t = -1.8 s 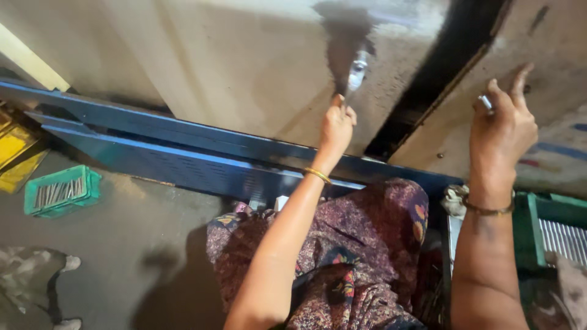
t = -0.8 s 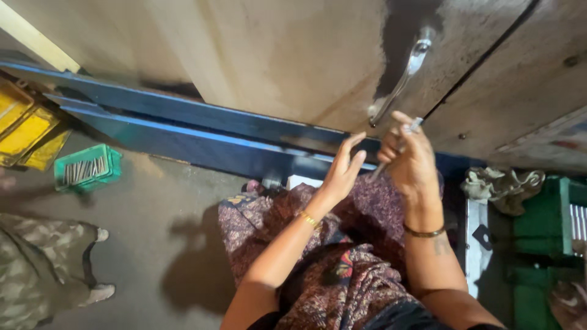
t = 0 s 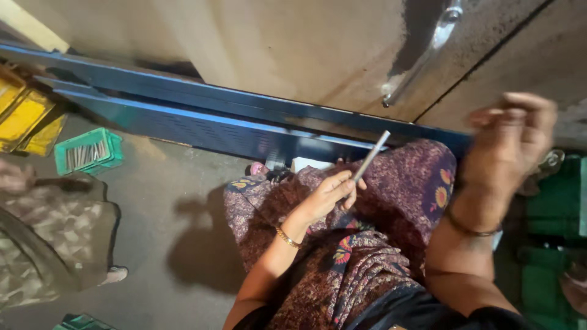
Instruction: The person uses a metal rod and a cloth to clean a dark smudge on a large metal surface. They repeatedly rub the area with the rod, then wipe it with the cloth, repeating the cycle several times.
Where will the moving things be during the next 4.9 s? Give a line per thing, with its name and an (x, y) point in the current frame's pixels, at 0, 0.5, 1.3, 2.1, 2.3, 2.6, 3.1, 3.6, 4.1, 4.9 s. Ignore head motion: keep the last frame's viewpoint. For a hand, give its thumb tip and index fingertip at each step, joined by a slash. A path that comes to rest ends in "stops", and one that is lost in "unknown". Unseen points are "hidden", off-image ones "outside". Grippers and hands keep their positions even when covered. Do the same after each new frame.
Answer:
shiny metal rod: (368, 159) (426, 153) (473, 189) (484, 206) (468, 177) (450, 159) (442, 170) (435, 170) (431, 167) (430, 171)
small dark metal gauge: hidden hidden hidden hidden (455, 174) (431, 154) (418, 161) stops
left hand: (352, 183)/(361, 188) (408, 178)/(416, 182) (445, 180)/(452, 177) (447, 182)/(454, 180) (445, 171)/(448, 166) (421, 143)/(438, 156) (418, 137)/(420, 157) (421, 140)/(416, 161) (419, 140)/(411, 160) (420, 141)/(411, 161)
right hand: (507, 110)/(503, 110) (495, 172)/(511, 138) (475, 194)/(478, 187) (472, 206)/(487, 209) (452, 185)/(456, 183) (436, 166)/(443, 158) (442, 176)/(442, 174) (434, 176)/(435, 172) (429, 173)/(430, 171) (440, 175)/(436, 177)

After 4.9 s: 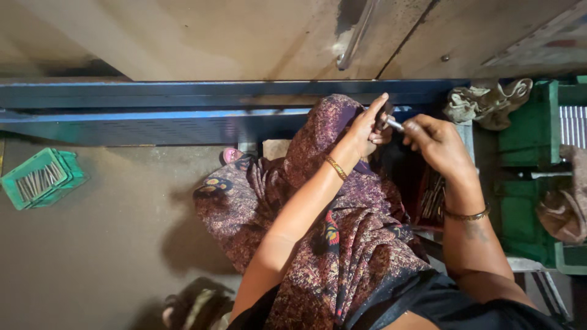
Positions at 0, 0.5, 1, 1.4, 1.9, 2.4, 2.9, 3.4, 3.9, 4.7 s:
shiny metal rod: (397, 126) (398, 125) (396, 123) (394, 121) (400, 123) (476, 118) (509, 138) (538, 113) (543, 122) hidden
small dark metal gauge: (383, 119) (384, 118) (384, 117) (384, 117) (386, 117) (441, 139) (478, 156) stops
left hand: (383, 95)/(378, 118) (383, 95)/(379, 118) (384, 95)/(378, 121) (384, 96)/(379, 119) (383, 93)/(381, 116) (439, 115)/(437, 136) (473, 146)/(467, 135) (464, 148)/(470, 146) (460, 146)/(466, 144) (465, 137)/(472, 136)
right hand: (407, 128)/(404, 131) (399, 134)/(409, 125) (403, 127)/(400, 127) (401, 125)/(399, 128) (410, 124)/(403, 128) (461, 132)/(469, 121) (503, 147)/(514, 143) (536, 124)/(536, 119) (541, 130)/(548, 123) outside

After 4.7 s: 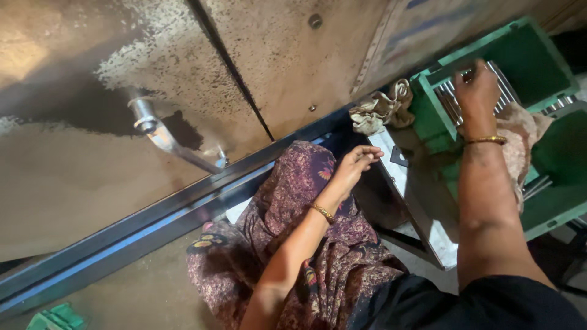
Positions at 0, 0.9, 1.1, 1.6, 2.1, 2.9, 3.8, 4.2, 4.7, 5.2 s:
cream rag: (382, 109) (399, 144) (349, 163) (198, 248) (146, 265) (200, 266) (221, 250) (209, 242) (342, 159) (365, 108)
left hand: (371, 156)/(378, 151) (283, 172)/(290, 161) (239, 189)/(249, 165) (181, 254)/(189, 229) (89, 322)/(120, 257) (195, 261)/(167, 241) (213, 239)/(202, 225) (197, 239)/(203, 231) (315, 235)/(316, 197) (329, 205)/(339, 181)
right hand: (456, 73)/(466, 68) (412, 119)/(412, 98) (361, 149)/(341, 129) (178, 257)/(158, 239) (218, 216)/(192, 214) outside/(179, 250) (215, 274)/(197, 260) (250, 224)/(241, 189) (348, 147)/(342, 137) (351, 129)/(362, 101)

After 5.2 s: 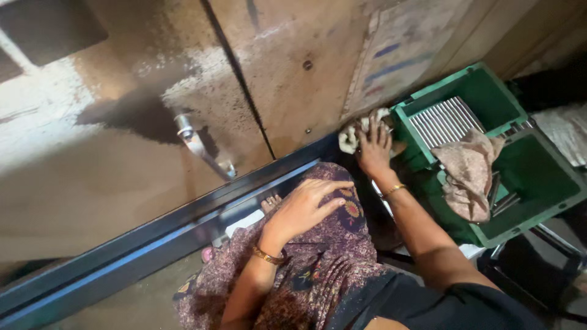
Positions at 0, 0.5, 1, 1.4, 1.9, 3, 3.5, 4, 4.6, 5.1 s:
cream rag: (364, 131) (368, 142) stops
pinkish-brown cloth: (469, 172) (469, 172) (469, 172) (469, 172) (469, 172) (269, 179) (260, 198) (149, 248) (259, 217) (296, 218)
dull metal rod: hidden hidden hidden hidden hidden (305, 179) (294, 198) (285, 215) (272, 203) (314, 193)
left hand: (342, 204)/(349, 184) (352, 209)/(360, 192) (366, 212)/(375, 196) (352, 209)/(359, 192) (349, 210)/(355, 194) (266, 194)/(291, 171) (248, 199)/(258, 183) (219, 216)/(224, 203) (297, 217)/(295, 207) (321, 221)/(322, 217)
right hand: (352, 151)/(360, 127) (401, 144)/(398, 133) (511, 184)/(518, 185) (488, 184)/(492, 187) (492, 171)/(493, 190) (325, 192)/(314, 187) (279, 215)/(274, 199) (317, 213)/(313, 208) (298, 220)/(287, 218) (295, 196)/(288, 201)

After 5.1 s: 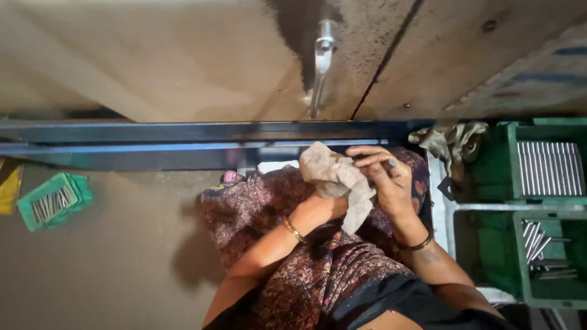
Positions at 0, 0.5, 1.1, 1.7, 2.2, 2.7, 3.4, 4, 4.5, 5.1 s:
pinkish-brown cloth: (338, 181) (329, 169) (385, 170) (574, 220) (555, 251) stops
dull metal rod: (389, 165) (529, 160) hidden hidden (446, 152) (385, 136) (357, 147) (388, 127) (375, 132) (445, 12)
left hand: (363, 195)/(366, 192) (331, 185)/(333, 185) (382, 185)/(381, 143) (404, 201)/(415, 191) (394, 193)/(405, 151) (374, 182)/(384, 168) (367, 172)/(371, 162) (336, 149)/(333, 132) (343, 158)/(345, 151) (352, 56)/(352, 25)
right hand: (369, 159)/(355, 161) (586, 154)/(556, 150) (391, 184)/(397, 140) (583, 220)/outside (465, 135)/(472, 113) (396, 123)/(398, 95) (351, 159)/(345, 133) (401, 123)/(374, 127) (393, 120)/(370, 134) outside

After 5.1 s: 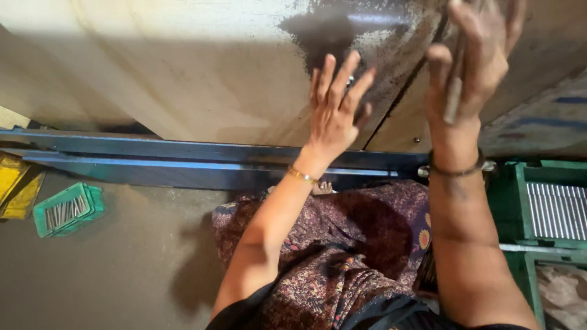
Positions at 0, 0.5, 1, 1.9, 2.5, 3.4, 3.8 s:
dull metal rod: (457, 69) (440, 5) (432, 23) (432, 21) stops
left hand: (369, 96)/(371, 71) (345, 79)/(370, 57) (345, 81)/(373, 65) (346, 84)/(374, 72) (348, 84)/(375, 73) (347, 85)/(375, 75) (347, 86)/(376, 78)
right hand: (432, 48)/(443, 4) outside outside outside stops

